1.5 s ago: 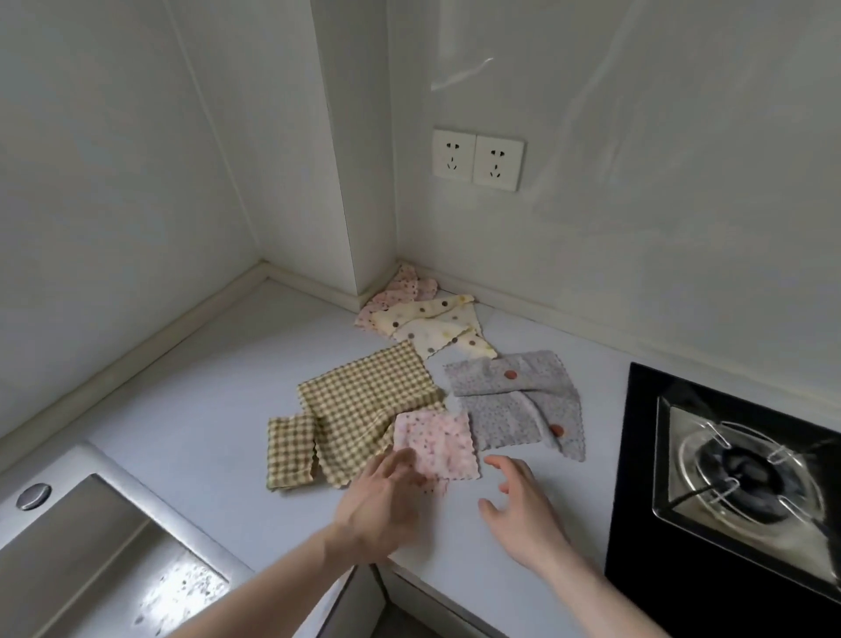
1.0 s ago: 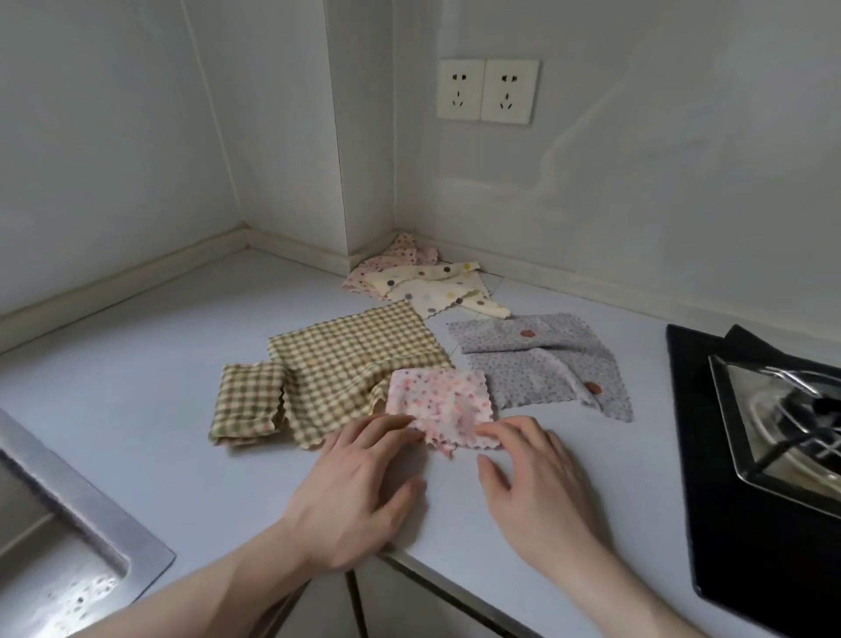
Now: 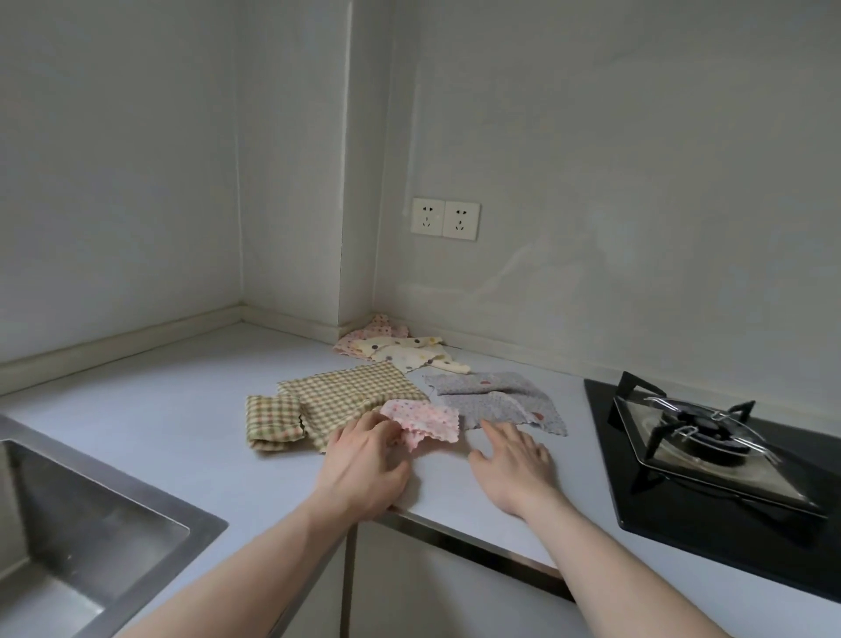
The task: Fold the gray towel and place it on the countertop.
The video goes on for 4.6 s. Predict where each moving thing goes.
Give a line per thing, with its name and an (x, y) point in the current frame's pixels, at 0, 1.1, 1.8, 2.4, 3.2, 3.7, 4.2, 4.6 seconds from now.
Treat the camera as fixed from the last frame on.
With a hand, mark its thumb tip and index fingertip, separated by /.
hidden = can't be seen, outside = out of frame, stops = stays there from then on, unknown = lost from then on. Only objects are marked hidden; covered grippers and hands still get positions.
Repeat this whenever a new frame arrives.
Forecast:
gray towel with red spots: (494, 400) (514, 433) (630, 498) (608, 452) (556, 433) (584, 433) (556, 517) (540, 492)
left hand: (405, 457)/(402, 431) (412, 456)/(407, 429) (556, 417)/(554, 426) (652, 443)/(617, 417) (522, 324)/(535, 320) (560, 406)/(544, 403) (503, 499)/(504, 509) (494, 443)/(494, 442)
right hand: (476, 446)/(483, 413) (555, 423)/(558, 427) (686, 350)/(682, 365) (677, 297)/(667, 316) (733, 333)/(717, 337) (766, 426)/(755, 439) (684, 511)/(668, 511) (636, 452)/(636, 444)

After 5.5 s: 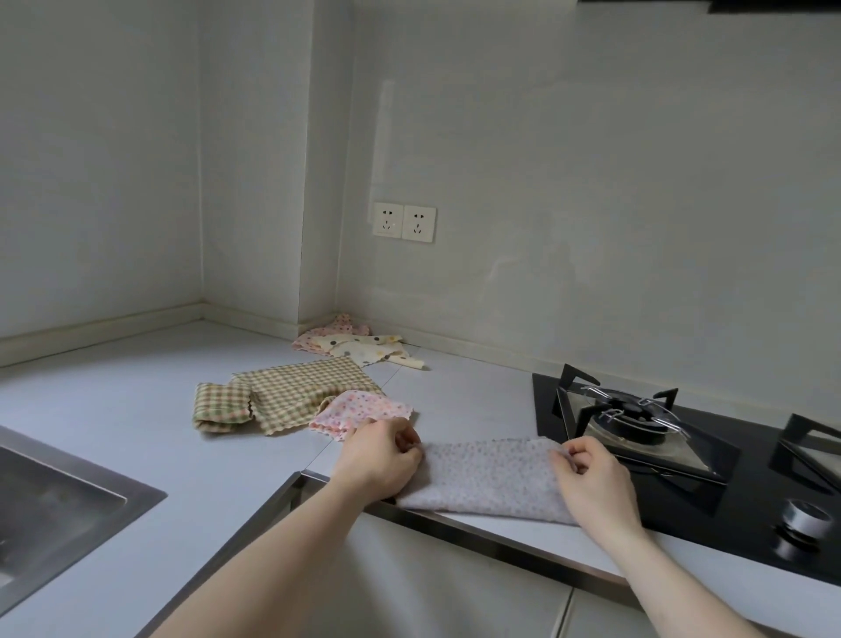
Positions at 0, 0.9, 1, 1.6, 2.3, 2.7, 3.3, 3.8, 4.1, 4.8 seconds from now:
gray towel with red spots: (484, 478) (463, 476) (456, 474) (454, 477) (458, 470) (456, 454) (450, 457) stops
left hand: (418, 444)/(417, 443) (399, 437)/(416, 440) (398, 439)/(417, 441) (423, 440)/(419, 442) (426, 452)/(424, 446) (423, 438)/(427, 442) (417, 447)/(421, 453) (440, 452)/(414, 460) (411, 458)/(419, 438) (424, 450)/(412, 441)
right hand: (555, 450)/(560, 456) (484, 416)/(485, 400) (467, 421)/(469, 404) (482, 437)/(491, 425) (480, 457)/(485, 427) (489, 460)/(484, 442) (491, 463)/(482, 464) (467, 455)/(482, 464) (469, 459)/(480, 436) (471, 468)/(478, 438)

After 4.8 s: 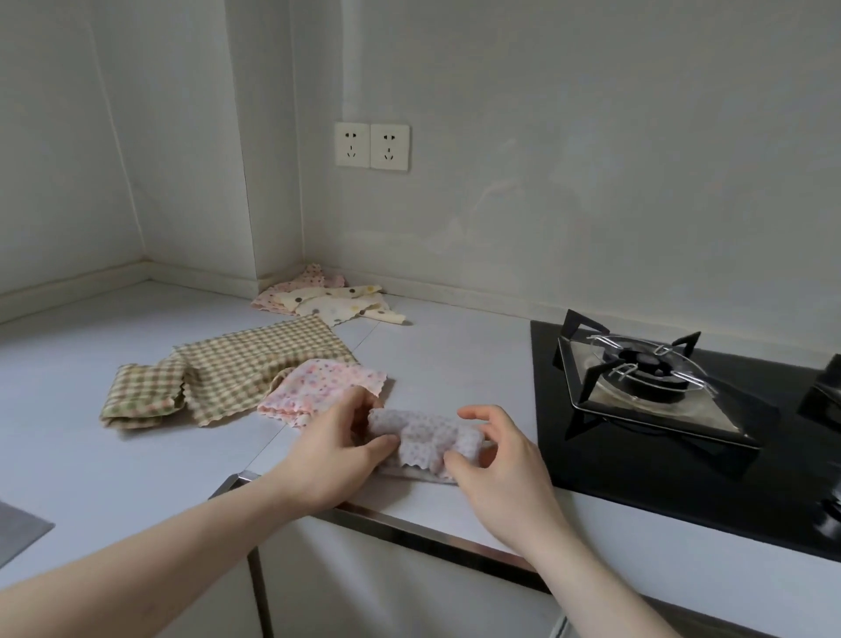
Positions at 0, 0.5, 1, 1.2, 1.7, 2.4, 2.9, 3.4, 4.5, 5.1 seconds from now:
gray towel with red spots: (423, 443) (430, 442) (711, 248) outside hidden hidden outside outside outside hidden
left hand: (393, 438)/(378, 428) (399, 439)/(382, 442) (624, 243)/(570, 245) outside/(830, 187) outside outside outside outside outside outside
right hand: (451, 456)/(459, 418) (451, 469)/(456, 456) (801, 271)/(789, 307) outside unknown

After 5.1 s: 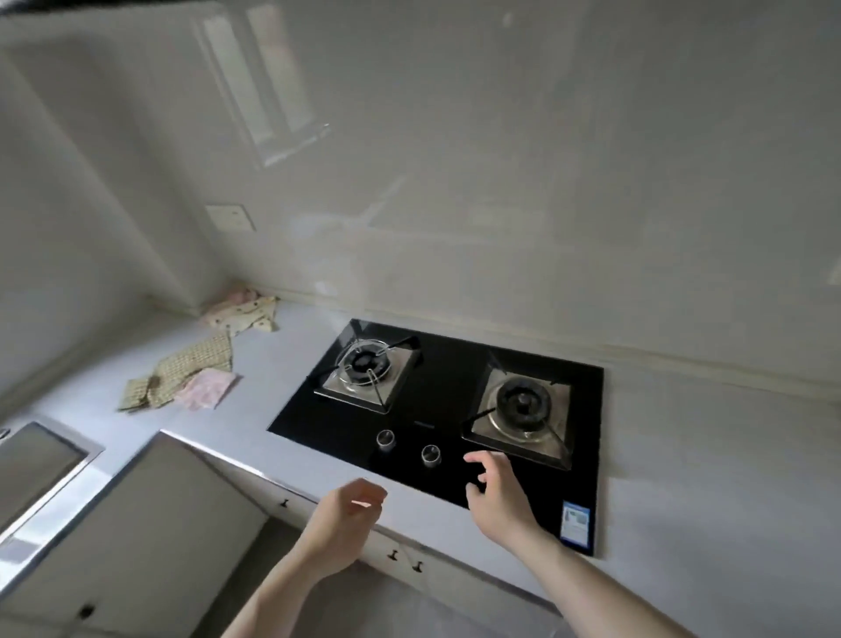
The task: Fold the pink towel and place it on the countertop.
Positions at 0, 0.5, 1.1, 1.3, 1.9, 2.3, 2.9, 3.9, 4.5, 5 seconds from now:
pink dotted towel: (205, 388) (205, 388) (205, 388) (205, 388) (205, 388) (205, 388) (193, 398) (204, 403) (201, 411) (204, 414)
left hand: (373, 507)/(387, 500) (186, 528)/(194, 516) (115, 472)/(120, 462) (117, 442)/(124, 432) (132, 416)/(145, 406) (172, 412)/(174, 401) (167, 414)/(163, 404) (166, 418)/(169, 418) (163, 415)/(161, 416) (158, 415)/(156, 418)
right hand: (471, 484)/(464, 459) (279, 473)/(270, 451) (192, 414)/(186, 400) (192, 401)/(187, 387) (182, 399)/(188, 385) (194, 413)/(204, 399) (182, 418)/(190, 414) (190, 421)/(195, 428) (198, 415)/(195, 421) (206, 413)/(199, 415)

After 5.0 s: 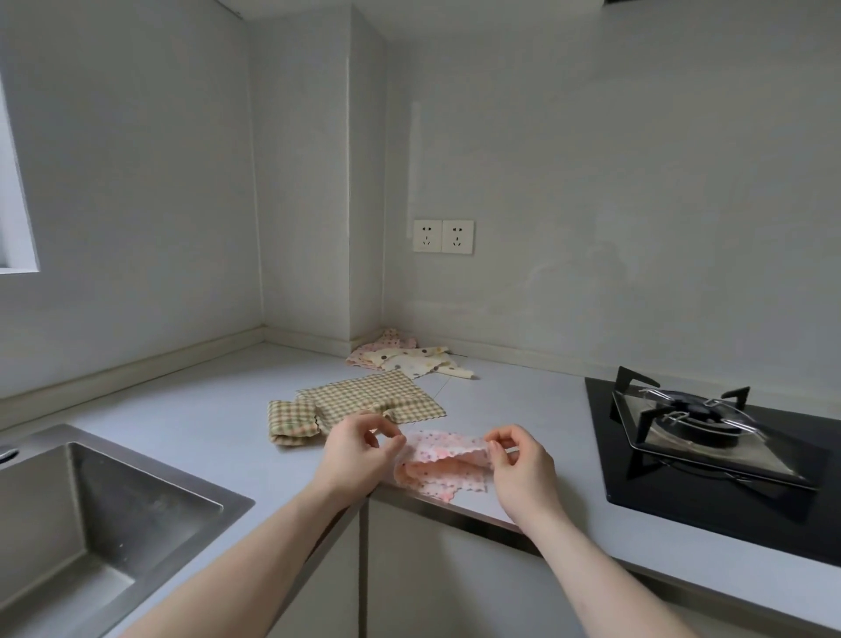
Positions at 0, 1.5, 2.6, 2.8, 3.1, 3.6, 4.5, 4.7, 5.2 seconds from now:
pink dotted towel: (443, 463) (461, 439) (485, 496) (484, 497) (481, 494) (458, 483) (450, 481) (451, 469) (467, 463)
left hand: (398, 437)/(397, 442) (438, 381)/(427, 406) (418, 450)/(411, 456) (419, 453)/(413, 454) (406, 458)/(412, 451) (402, 447)/(411, 450) (422, 456)/(426, 431) (436, 442)/(438, 419) (450, 439)/(447, 417)
right hand: (496, 444)/(488, 445) (537, 365)/(532, 379) (538, 449)/(572, 469) (537, 476)/(568, 475) (534, 489)/(559, 492) (484, 426)/(488, 420) (471, 461)/(489, 445) (477, 468)/(481, 456) (498, 437)/(504, 442)

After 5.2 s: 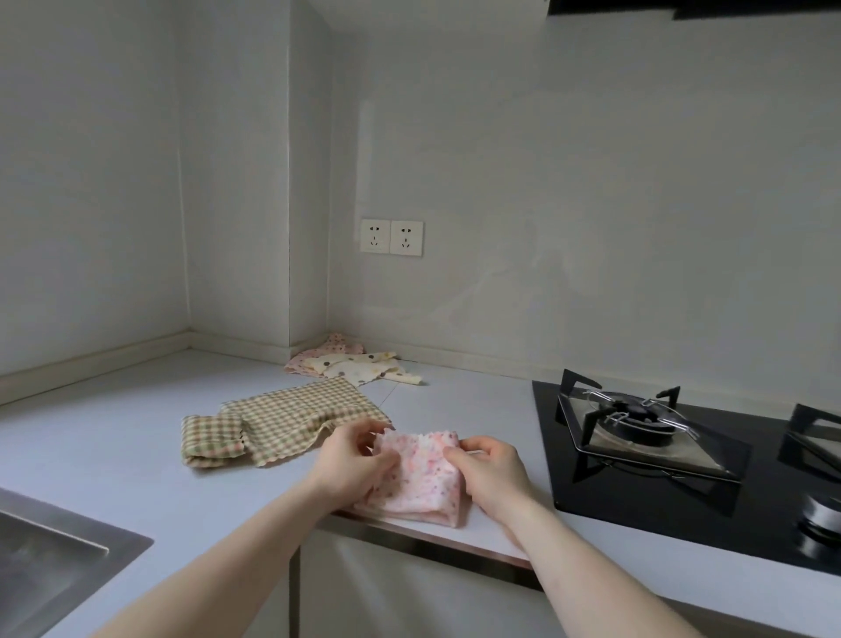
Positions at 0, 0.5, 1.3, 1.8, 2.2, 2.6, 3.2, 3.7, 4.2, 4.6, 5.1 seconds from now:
pink dotted towel: (414, 476) (419, 477) (424, 460) (418, 463) (426, 465) (419, 464) (419, 461) (481, 336) (783, 233) outside outside
left hand: (394, 452)/(392, 428) (395, 454)/(396, 451) (394, 443)/(396, 446) (385, 444)/(385, 451) (404, 455)/(398, 467) (385, 442)/(381, 425) (398, 458)/(388, 443) (455, 327)/(442, 330) (715, 228)/(697, 237) outside outside
right hand: (446, 446)/(452, 451) (452, 459)/(445, 437) (462, 459)/(447, 453) (445, 459)/(448, 474) (445, 464)/(445, 465) (452, 457)/(450, 443) (449, 481)/(447, 456) (534, 348)/(529, 349) (840, 208)/(820, 241) outside outside

